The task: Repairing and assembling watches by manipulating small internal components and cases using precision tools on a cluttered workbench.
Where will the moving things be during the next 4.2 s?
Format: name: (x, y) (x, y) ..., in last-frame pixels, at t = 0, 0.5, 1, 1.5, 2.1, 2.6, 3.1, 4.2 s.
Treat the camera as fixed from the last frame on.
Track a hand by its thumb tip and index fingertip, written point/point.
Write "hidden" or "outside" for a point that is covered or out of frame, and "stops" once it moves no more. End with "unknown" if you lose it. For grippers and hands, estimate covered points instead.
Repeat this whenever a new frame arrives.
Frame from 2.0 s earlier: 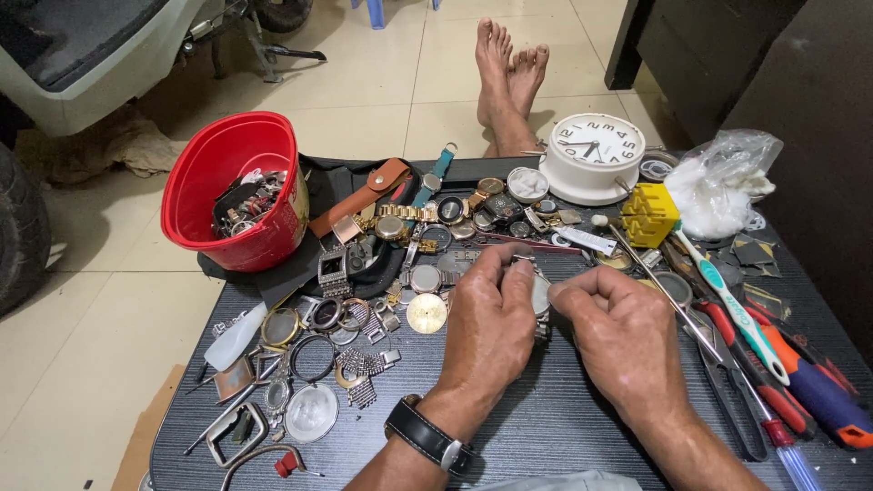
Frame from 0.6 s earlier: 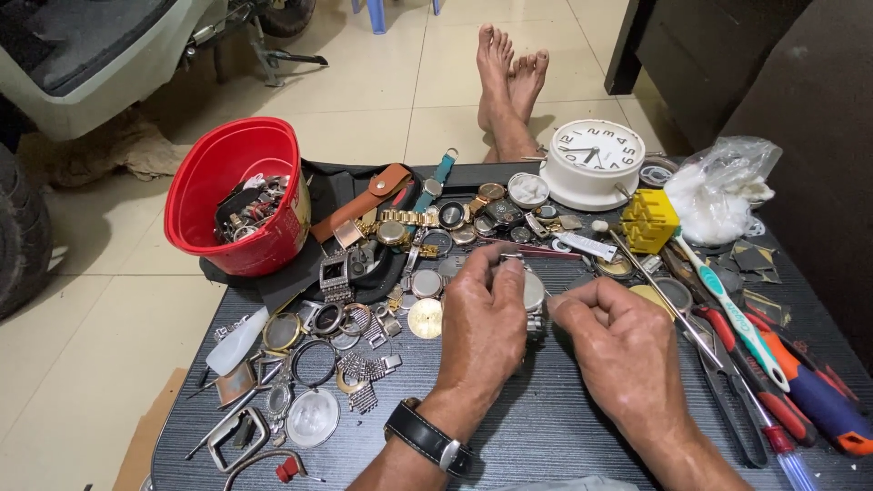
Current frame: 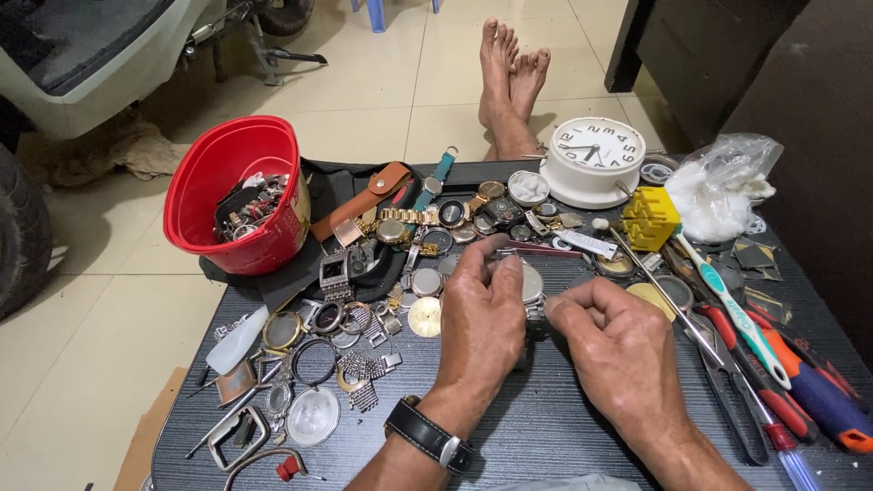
silver metal-band wristwatch: (529, 284) (534, 292) (534, 293) (535, 294) (540, 301) (537, 290) (530, 276) (535, 283)
left hand: (515, 265)/(506, 239) (520, 268)/(519, 243) (520, 270)/(522, 247) (523, 270)/(523, 247) (531, 275)/(537, 252) (526, 273)/(520, 239) (519, 277)/(522, 234) (523, 281)/(527, 242)

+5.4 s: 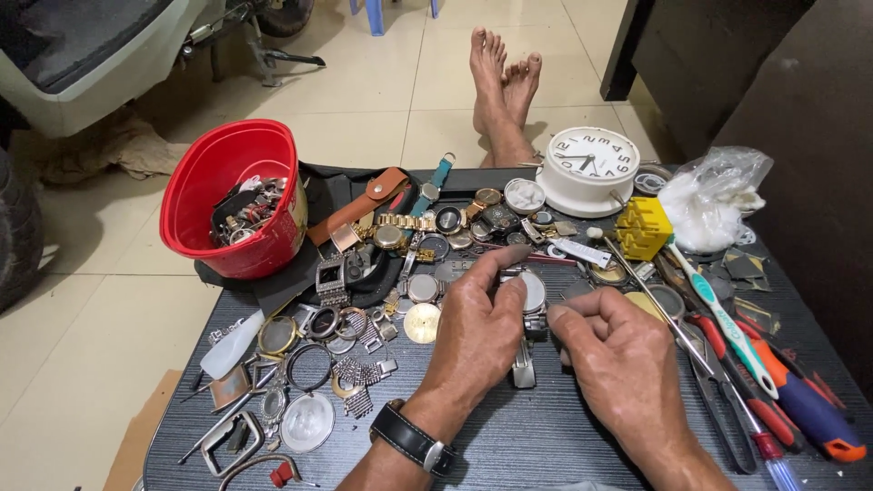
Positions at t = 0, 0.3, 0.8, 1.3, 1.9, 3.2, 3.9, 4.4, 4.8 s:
silver metal-band wristwatch: (531, 292) (530, 294) (534, 299) (537, 306) (538, 314) (528, 297) (532, 301) (537, 308) (527, 295)
left hand: (519, 287)/(529, 253) (517, 286)/(529, 253) (517, 286)/(523, 255) (523, 292)/(537, 258) (527, 299)/(543, 264) (513, 281)/(517, 248) (519, 283)/(521, 254) (527, 290)/(537, 262) (512, 277)/(510, 250)

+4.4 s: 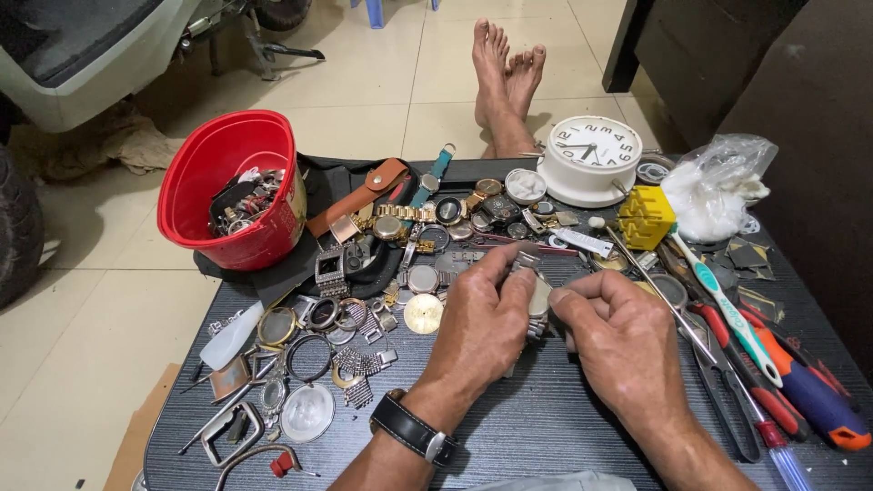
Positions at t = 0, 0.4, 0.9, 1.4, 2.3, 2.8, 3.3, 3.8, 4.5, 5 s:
silver metal-band wristwatch: (537, 296) (527, 283) (533, 288) (535, 292) (535, 292) (528, 281) (529, 274) (538, 280) stops
thin metal precision tool: hidden hidden hidden hidden hidden (591, 285) (571, 290) (580, 289) (603, 279) (614, 279)
left hand: (528, 278)/(538, 249) (513, 265)/(511, 237) (519, 270)/(520, 243) (524, 273)/(520, 241) (523, 271)/(524, 244) (511, 270)/(515, 235) (510, 267)/(518, 245) (519, 281)/(531, 248) (540, 287)/(539, 266) (550, 290)/(536, 261)
right hand: (561, 303)/(560, 312) (549, 316)/(550, 327) (559, 301)/(559, 309) (559, 301)/(556, 312) (559, 302)/(558, 313) (569, 295)/(566, 277) (531, 313)/(553, 275) (557, 299)/(557, 277) (572, 295)/(584, 255) (570, 301)/(595, 255)

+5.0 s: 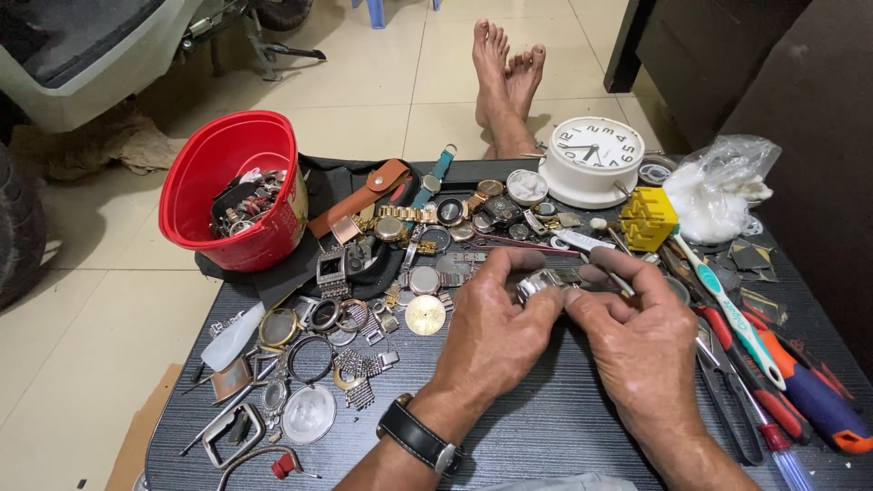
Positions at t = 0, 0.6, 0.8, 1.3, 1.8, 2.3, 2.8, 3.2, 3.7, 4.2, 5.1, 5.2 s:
silver metal-band wristwatch: (544, 285) (546, 295) (542, 294) (538, 290) (526, 281) (458, 253) (453, 257) (458, 262) (461, 262) (463, 264) (540, 295) (536, 290)
thin metal precision tool: (618, 282) (606, 276) (586, 287) (570, 292) (570, 293) hidden hidden hidden hidden hidden (574, 292) (571, 290)
left hand: (554, 293)/(539, 263) (543, 280)/(537, 253) (538, 280)/(534, 258) (534, 272)/(528, 250) (525, 272)/(520, 246) (449, 237)/(434, 218) (437, 241)/(429, 223) (446, 246)/(437, 228) (449, 249)/(440, 226) (453, 248)/(441, 228) (534, 279)/(528, 255) (529, 272)/(521, 252)
right hand: (573, 304)/(599, 258) (618, 288)/(599, 263) (593, 305)/(590, 292) (582, 306)/(576, 298) (588, 302)/(578, 298) (515, 330)/(532, 299) (519, 313)/(530, 297) (515, 290)/(527, 288) (528, 307)/(524, 255) (511, 326)/(506, 258) (590, 309)/(581, 292) (586, 307)/(580, 296)

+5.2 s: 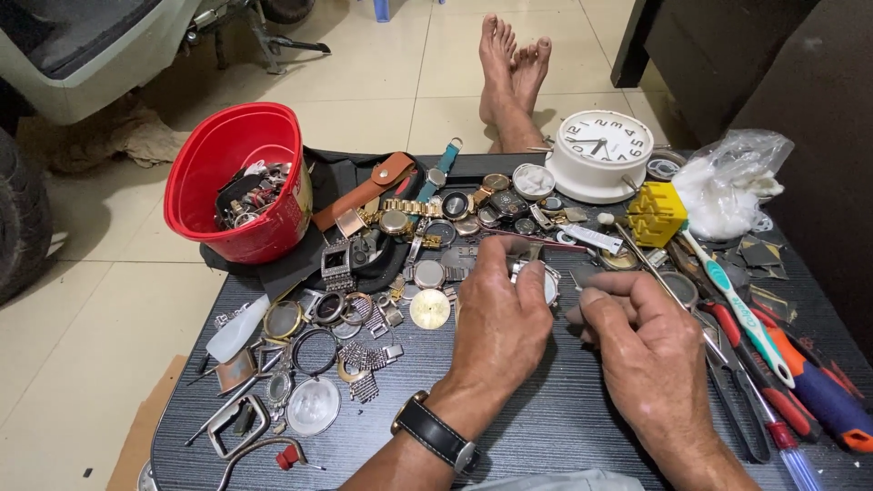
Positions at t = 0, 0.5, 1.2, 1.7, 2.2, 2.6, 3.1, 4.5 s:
right hand: (592, 303)/(586, 292) (582, 308)/(576, 310) (574, 300)/(566, 308) (576, 314)/(571, 321) stops

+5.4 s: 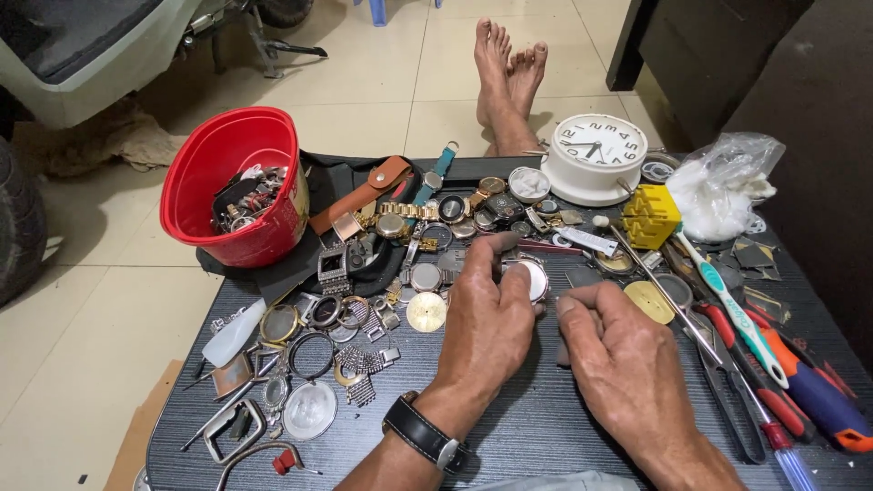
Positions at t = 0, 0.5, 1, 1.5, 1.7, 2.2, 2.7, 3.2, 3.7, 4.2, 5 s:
left hand: (521, 272)/(520, 237) (516, 271)/(514, 236) (514, 268)/(515, 238) (516, 267)/(515, 238) (519, 268)/(515, 239) (519, 267)/(518, 240) (516, 267)/(514, 240) (528, 274)/(530, 248) (529, 270)/(531, 247) (530, 273)/(529, 244) (526, 270)/(539, 251)

